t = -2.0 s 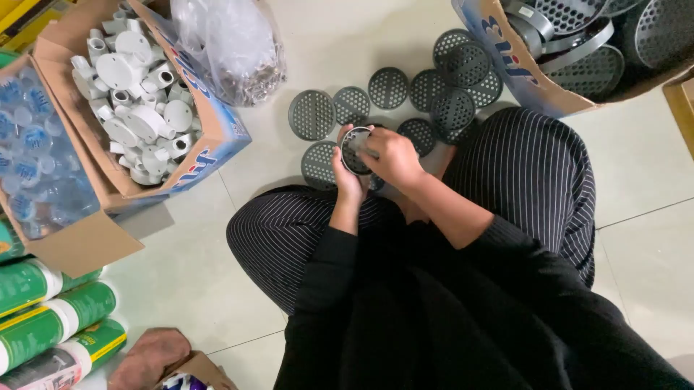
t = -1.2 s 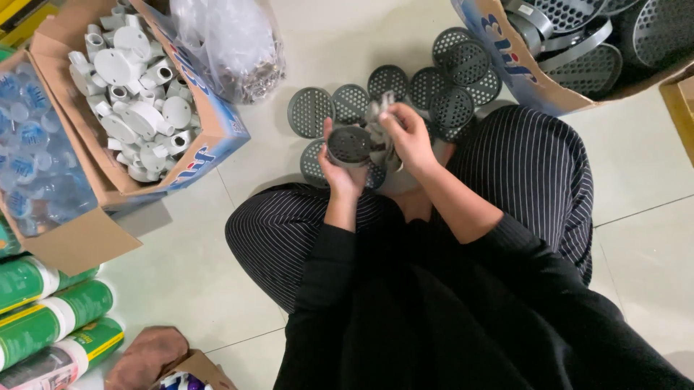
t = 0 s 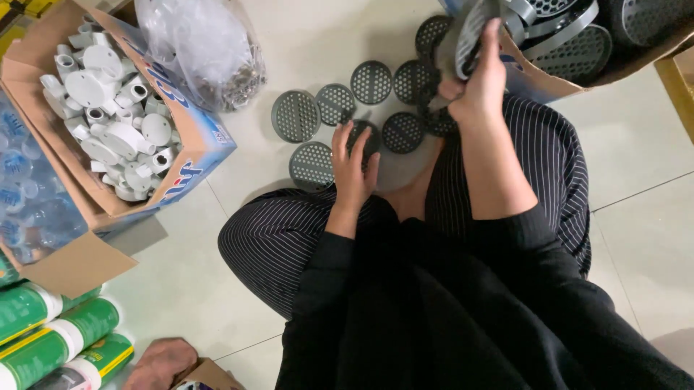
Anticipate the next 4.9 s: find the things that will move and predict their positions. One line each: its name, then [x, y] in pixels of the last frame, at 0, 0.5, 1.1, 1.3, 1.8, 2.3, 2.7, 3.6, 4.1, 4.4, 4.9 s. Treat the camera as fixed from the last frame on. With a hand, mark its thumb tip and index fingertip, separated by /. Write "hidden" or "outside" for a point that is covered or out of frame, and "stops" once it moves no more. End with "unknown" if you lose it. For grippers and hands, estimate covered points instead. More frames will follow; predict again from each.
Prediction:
grey cleaning rag: [442, 70] [434, 70] [372, 127] [352, 145] [353, 143] [350, 161] [356, 157] [354, 161] [350, 173] [358, 116] [354, 179]
round grey drain strainer: [436, 100] [447, 92] [365, 142] [355, 165] [348, 150] [347, 150] [349, 152] [345, 151] [341, 149] [337, 146] [376, 191]
left hand: [376, 151]/[369, 129] [394, 159]/[392, 140] [359, 144]/[341, 129] [328, 147]/[355, 133] [326, 147]/[332, 125] [324, 146]/[335, 125] [322, 147]/[334, 126] [320, 151]/[327, 131] [310, 145]/[334, 126] [304, 143]/[322, 121] [371, 175]/[365, 157]
right hand: [494, 24]/[465, 49] [436, 72]/[444, 78] [385, 133]/[390, 124] [361, 150]/[360, 136] [360, 157]/[346, 148] [358, 175]/[347, 168] [360, 159]/[359, 151] [361, 168]/[360, 165] [350, 181]/[347, 165] [360, 130]/[358, 115] [345, 154]/[352, 177]

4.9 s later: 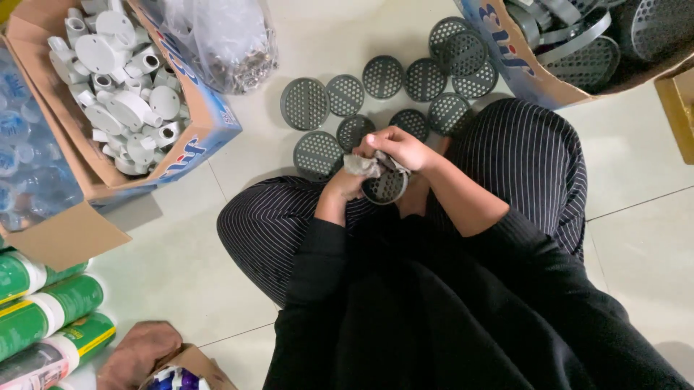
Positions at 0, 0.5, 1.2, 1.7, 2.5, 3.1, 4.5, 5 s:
grey cleaning rag: [367, 165] [383, 138] [389, 111] [423, 86] [474, 68] [405, 83] [351, 132] [362, 125]
round grey drain strainer: [384, 181] [375, 147] [351, 133] [407, 89] hidden hidden hidden hidden
round grey drain strainer: [463, 52] [463, 52] [463, 52] [463, 52] [412, 85] [368, 113] [357, 147] [356, 143]
left hand: [378, 168]/[373, 150] [360, 137]/[375, 138] [320, 131]/[331, 119] [432, 124]/[422, 122] [449, 92]/[447, 79] [376, 130]/[370, 134] [342, 140]/[356, 129] [331, 133]/[360, 139]
right hand: [361, 138]/[364, 162] [390, 102]/[386, 128] [382, 111]/[386, 108] [424, 87]/[420, 85] [500, 32]/[498, 24] [389, 110]/[403, 90] [371, 139]/[360, 146] [386, 128]/[368, 134]

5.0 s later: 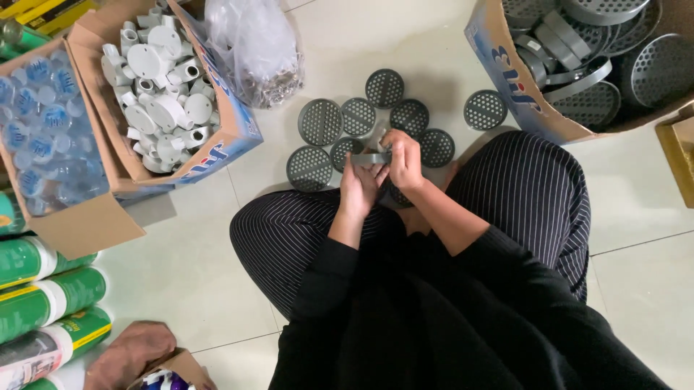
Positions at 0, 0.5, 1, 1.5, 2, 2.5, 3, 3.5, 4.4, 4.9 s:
grey cleaning rag: [378, 138] [364, 144] [358, 145] [365, 146] [411, 113] [337, 150] [385, 129] [344, 155] [409, 126] [476, 107]
round grey drain strainer: [370, 157] [361, 160] [364, 162] [369, 160] [395, 157] [354, 156] [376, 161] [349, 156] [420, 116] [498, 94]
left hand: [347, 145]/[374, 153] [339, 157]/[369, 143] [351, 149]/[364, 171] [371, 151]/[358, 145] [394, 161]/[390, 141] [340, 158]/[362, 144] [366, 153]/[380, 147] [325, 152]/[342, 133] [378, 127]/[371, 109] [433, 144]/[430, 122]
right hand: [402, 142]/[383, 148] [385, 156]/[373, 155] [370, 158]/[366, 157] [370, 140]/[375, 153] [425, 110]/[420, 109] [348, 175]/[336, 147] [393, 119]/[382, 136] [341, 184]/[342, 164] [393, 139]/[422, 105] [471, 111]/[472, 103]

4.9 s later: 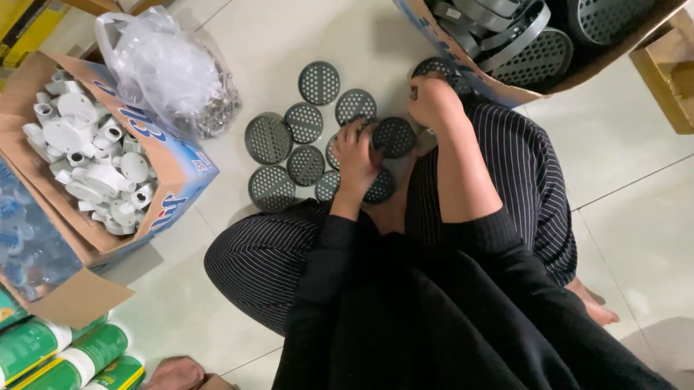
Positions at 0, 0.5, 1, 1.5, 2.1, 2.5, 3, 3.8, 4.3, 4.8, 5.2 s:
grey cleaning rag: [416, 97] [409, 126] [460, 52] [421, 81] [336, 159] [335, 185] [336, 176] [321, 188] [319, 212] [289, 190] [323, 193]
round grey drain strainer: [436, 78] [438, 93] outside hidden hidden hidden hidden hidden hidden hidden hidden
round grey drain strainer: [434, 74] [434, 74] [407, 92] [377, 113] [335, 186] [326, 201] [321, 180] [315, 178] [311, 199] [305, 187] [321, 183]
left hand: [383, 147]/[373, 125] [401, 149]/[405, 132] [419, 126]/[423, 114] [381, 134]/[377, 132] [328, 195]/[330, 188] [283, 196]/[303, 210] [302, 188]/[309, 168] [331, 181]/[306, 165] [285, 179]/[312, 173] [268, 185]/[307, 157] [307, 184]/[316, 156]
right hand: [411, 105]/[412, 92] [404, 107]/[414, 109] [500, 35]/[505, 3] [458, 60]/[439, 53] [332, 141]/[333, 153] [339, 162]/[332, 184] [328, 158]/[331, 180] [308, 183]/[316, 188] [300, 217]/[311, 206] [308, 200]/[290, 183] [319, 202]/[326, 190]

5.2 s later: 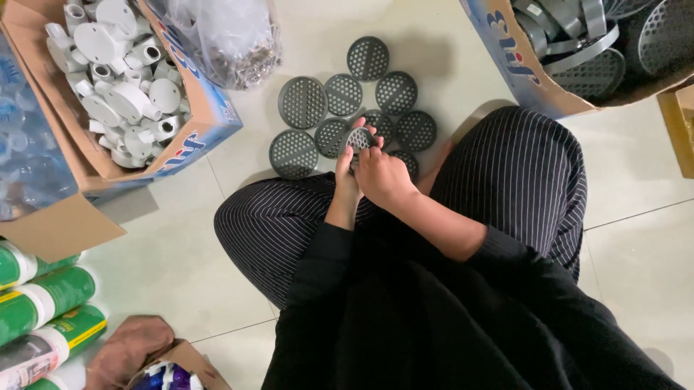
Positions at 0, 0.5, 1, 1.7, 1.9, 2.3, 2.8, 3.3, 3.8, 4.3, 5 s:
grey cleaning rag: [359, 158] [383, 117] [351, 169] [386, 129] [375, 114] [333, 141] [359, 124] [527, 68] [522, 47] [429, 78] [361, 131]
round grey drain strainer: [359, 148] [353, 144] [349, 149] [376, 156] [367, 148] [339, 139] [343, 139] [535, 29] hidden hidden hidden
round grey drain strainer: [400, 168] [400, 168] [400, 168] [400, 168] [400, 168] [400, 168] [400, 168] [400, 168] [400, 168] [400, 167] [358, 136]
left hand: [348, 145]/[361, 120] [321, 143]/[349, 115] [319, 143]/[346, 120] [360, 141]/[376, 127] [346, 134]/[373, 128] [314, 137]/[334, 114] [307, 141]/[329, 115] [403, 197]/[428, 161] [420, 206]/[418, 150] [414, 183]/[411, 146] [382, 146]/[352, 123]
right hand: [354, 167]/[362, 157] [389, 112]/[390, 96] [331, 176]/[335, 169] [394, 104]/[389, 121] [370, 123]/[374, 110] [333, 158]/[324, 140] [356, 135]/[359, 112] [557, 52]/[561, 21] [558, 32]/[542, 17] [442, 62]/[425, 57] [370, 140]/[363, 115]

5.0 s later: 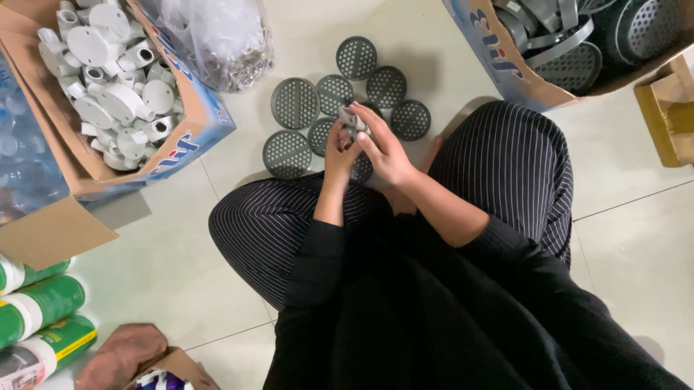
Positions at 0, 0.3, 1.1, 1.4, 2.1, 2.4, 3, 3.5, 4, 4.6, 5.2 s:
grey cleaning rag: [352, 121] [361, 109] [376, 118] [367, 133] [373, 128] [369, 130] [365, 123] hidden hidden hidden hidden
round grey drain strainer: [349, 132] [367, 136] [365, 144] [363, 137] [353, 129] [349, 139] [346, 139] [344, 127] [343, 130] [341, 140] [341, 135]
left hand: [373, 138]/[344, 118] [380, 165]/[359, 115] [349, 135]/[370, 132] [380, 154]/[367, 125] [353, 141]/[346, 110] [330, 144]/[357, 120] [320, 142]/[357, 122] [346, 136]/[346, 126] [353, 138]/[340, 117] [312, 153]/[348, 125] [321, 151]/[350, 116]
right hand: [361, 130]/[354, 106] [379, 109]/[361, 96] [362, 107]/[361, 112] [354, 124]/[359, 137] [361, 117]/[375, 131] [358, 124]/[366, 137] [364, 115]/[366, 130] [353, 124]/[362, 136] [352, 127]/[362, 138] [359, 128]/[363, 138] [360, 120]/[365, 131]

